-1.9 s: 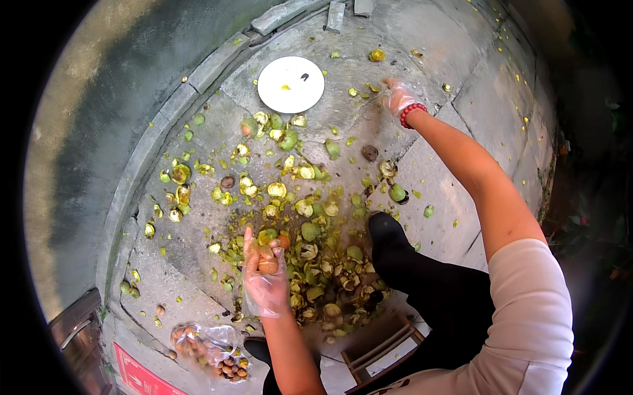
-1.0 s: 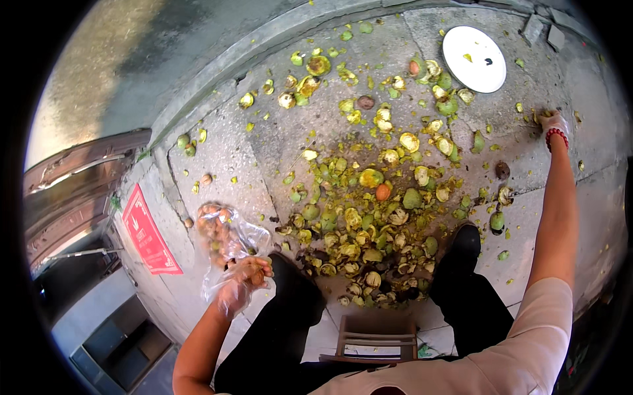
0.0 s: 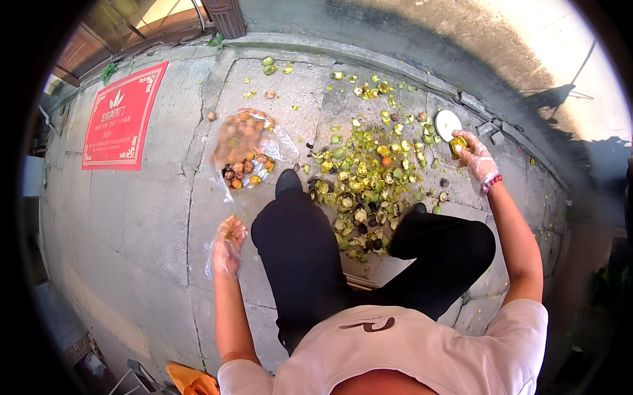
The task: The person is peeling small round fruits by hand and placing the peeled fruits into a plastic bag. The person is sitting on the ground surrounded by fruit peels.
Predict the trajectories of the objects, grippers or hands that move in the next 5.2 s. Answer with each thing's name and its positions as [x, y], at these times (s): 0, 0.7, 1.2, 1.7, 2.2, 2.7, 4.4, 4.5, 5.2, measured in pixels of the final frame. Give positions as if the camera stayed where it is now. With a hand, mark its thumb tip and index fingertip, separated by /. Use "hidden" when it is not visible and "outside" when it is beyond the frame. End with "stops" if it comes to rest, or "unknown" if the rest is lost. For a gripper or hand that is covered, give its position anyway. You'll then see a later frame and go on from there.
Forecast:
walnut in cracked yellow-green husk: [458, 146] [495, 210] [511, 225] [503, 183] [419, 161] hidden [335, 162] [335, 162] [331, 146]
left hand: [225, 221]/[232, 216] [198, 251]/[202, 241] [195, 252]/[198, 239] [212, 214]/[217, 206] [274, 135]/[278, 136] [312, 132]/[311, 136] [318, 169]/[318, 168] [318, 170]/[317, 169] [323, 150]/[329, 152]
right hand: [456, 148]/[454, 136] [498, 208]/[495, 190] [523, 220]/[511, 206] [511, 178]/[502, 169] [428, 152]/[416, 154] [412, 132]/[420, 121] [340, 172]/[337, 159] [340, 173]/[336, 160] [335, 151]/[332, 144]

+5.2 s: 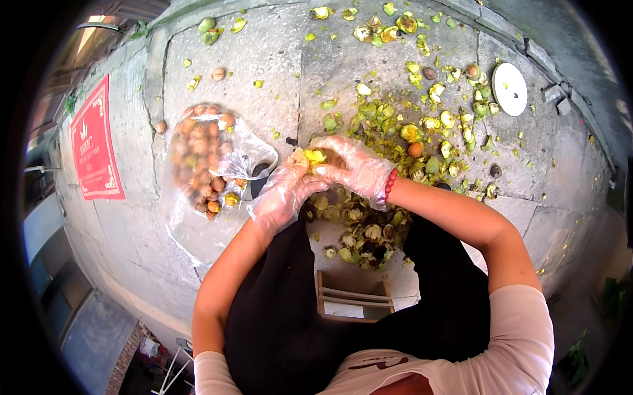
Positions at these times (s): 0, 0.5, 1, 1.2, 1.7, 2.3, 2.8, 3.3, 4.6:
walnut in cracked yellow-green husk: [315, 158] [309, 160] [317, 153] [319, 152] [325, 159] [335, 170] [329, 166] hidden hidden
walnut in split green husk: [407, 24] [407, 24] [407, 24] [407, 24] [407, 24] [407, 24] [407, 24] [407, 24] [329, 158]
left hand: [304, 162]/[317, 156] [307, 164]/[307, 150] [330, 175]/[304, 142] [332, 174]/[308, 142] [331, 179]/[314, 152] [333, 191]/[324, 153] [326, 162]/[327, 155] [288, 164]/[293, 158] [337, 180]/[316, 145]
right hand: [321, 167]/[317, 149] [320, 150]/[312, 146] [333, 134]/[316, 143] [334, 132]/[319, 141] [328, 183]/[322, 143] [340, 192]/[345, 161] [329, 187]/[344, 163] [385, 65]/[386, 40] [345, 156]/[337, 133]

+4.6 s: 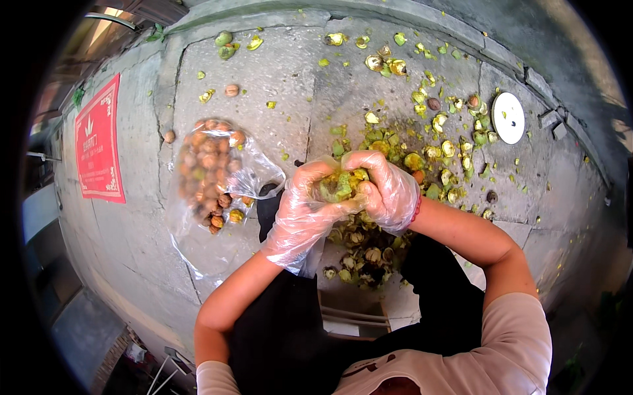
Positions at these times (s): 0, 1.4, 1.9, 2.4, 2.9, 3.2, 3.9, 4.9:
walnut in split green husk: [341, 185] [335, 177] [371, 154] [453, 111] [463, 63] stops
left hand: [347, 205]/[329, 171] [307, 172]/[327, 167] [319, 169]/[338, 178] [294, 176]/[306, 178] [284, 189]/[295, 190] [272, 196]/[284, 198] [278, 190]/[288, 191] [271, 193]/[283, 193]
right hand: [357, 183]/[351, 161] [340, 164]/[336, 157] [360, 158]/[353, 137] [438, 141]/[454, 102] [452, 101]/[463, 82] [456, 72]/[467, 59] unknown

